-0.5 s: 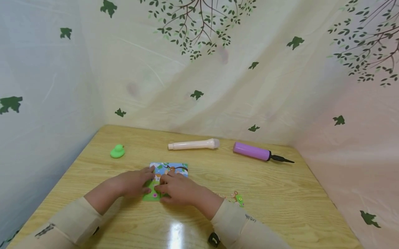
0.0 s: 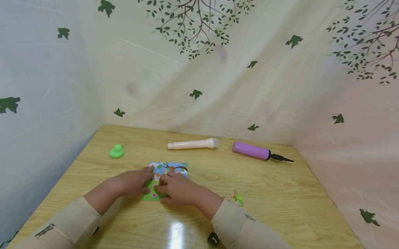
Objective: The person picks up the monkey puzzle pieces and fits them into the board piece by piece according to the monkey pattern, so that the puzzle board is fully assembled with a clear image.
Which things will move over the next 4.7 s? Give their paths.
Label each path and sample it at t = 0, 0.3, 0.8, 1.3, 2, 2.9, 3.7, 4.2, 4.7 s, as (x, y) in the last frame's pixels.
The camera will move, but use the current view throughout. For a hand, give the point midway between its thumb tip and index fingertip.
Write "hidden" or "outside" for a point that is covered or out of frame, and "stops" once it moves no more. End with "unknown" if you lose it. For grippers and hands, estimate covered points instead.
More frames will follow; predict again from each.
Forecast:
puzzle piece with pink flower: hidden hidden (222, 200) (219, 198) (210, 194) (167, 191) stops
right hand: (158, 195) (162, 191) (197, 183) (222, 199) (212, 196) (172, 191) (169, 193) (169, 196) (175, 191)

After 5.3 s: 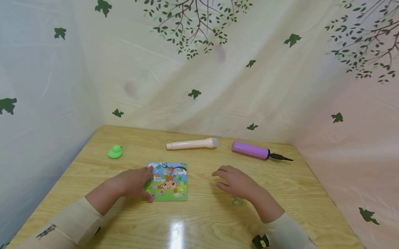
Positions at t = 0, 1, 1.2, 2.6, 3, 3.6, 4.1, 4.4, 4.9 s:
puzzle piece with yellow flower: (237, 201) (237, 194) (235, 194) (182, 187) (179, 188) (178, 190) stops
right hand: (215, 180) (233, 198) (231, 197) (179, 190) (176, 191) (175, 193) (175, 194) (176, 195) (182, 195)

